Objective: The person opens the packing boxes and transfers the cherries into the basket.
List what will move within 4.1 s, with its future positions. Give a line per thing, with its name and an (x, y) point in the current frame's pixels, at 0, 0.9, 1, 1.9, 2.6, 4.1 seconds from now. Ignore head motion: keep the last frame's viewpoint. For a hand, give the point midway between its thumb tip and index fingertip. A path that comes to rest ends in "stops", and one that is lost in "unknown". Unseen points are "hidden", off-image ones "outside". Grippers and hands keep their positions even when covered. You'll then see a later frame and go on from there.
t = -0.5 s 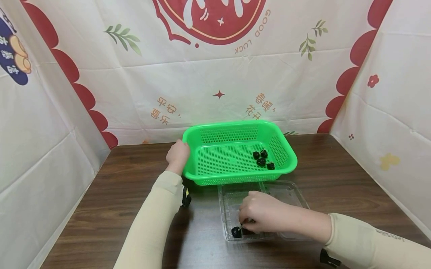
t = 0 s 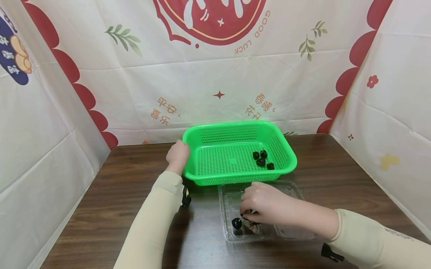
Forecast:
pair of dark cherries with stems: (239, 222) (237, 191) (239, 190) (253, 154) (257, 145) (260, 141)
right hand: (251, 215) (250, 188) (252, 184) (266, 151) (274, 142) (277, 139)

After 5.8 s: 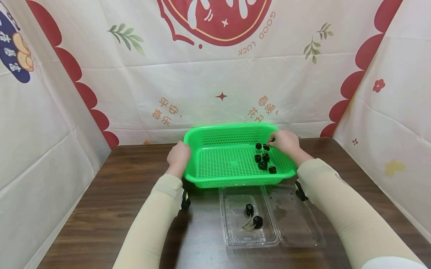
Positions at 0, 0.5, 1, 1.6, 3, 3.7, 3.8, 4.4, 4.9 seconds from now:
right hand: (275, 144) (274, 146) (272, 142) (275, 140) (275, 143) (265, 146) (262, 148) (254, 167) (248, 192)

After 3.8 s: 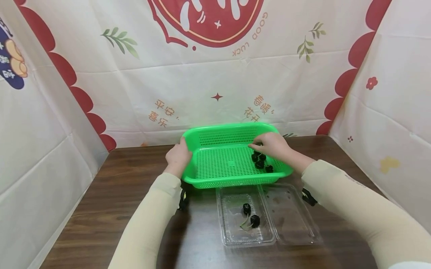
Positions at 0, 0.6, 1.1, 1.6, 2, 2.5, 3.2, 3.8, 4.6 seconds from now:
pair of dark cherries with stems: (251, 215) (251, 215) (251, 215) (251, 215) (249, 219) (246, 224) (244, 223) hidden hidden
right hand: (258, 148) (249, 167) (244, 191) (242, 211) (247, 219) (249, 227) (252, 225) (253, 223) (250, 222)

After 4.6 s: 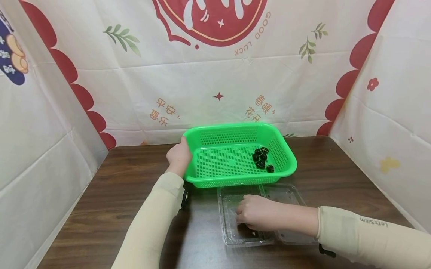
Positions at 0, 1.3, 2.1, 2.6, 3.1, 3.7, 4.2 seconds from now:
pair of dark cherries with stems: hidden (246, 221) (236, 214) (236, 208) (234, 193) (236, 165) (241, 159)
right hand: (251, 221) (252, 216) (253, 205) (252, 200) (252, 187) (257, 163) (260, 157)

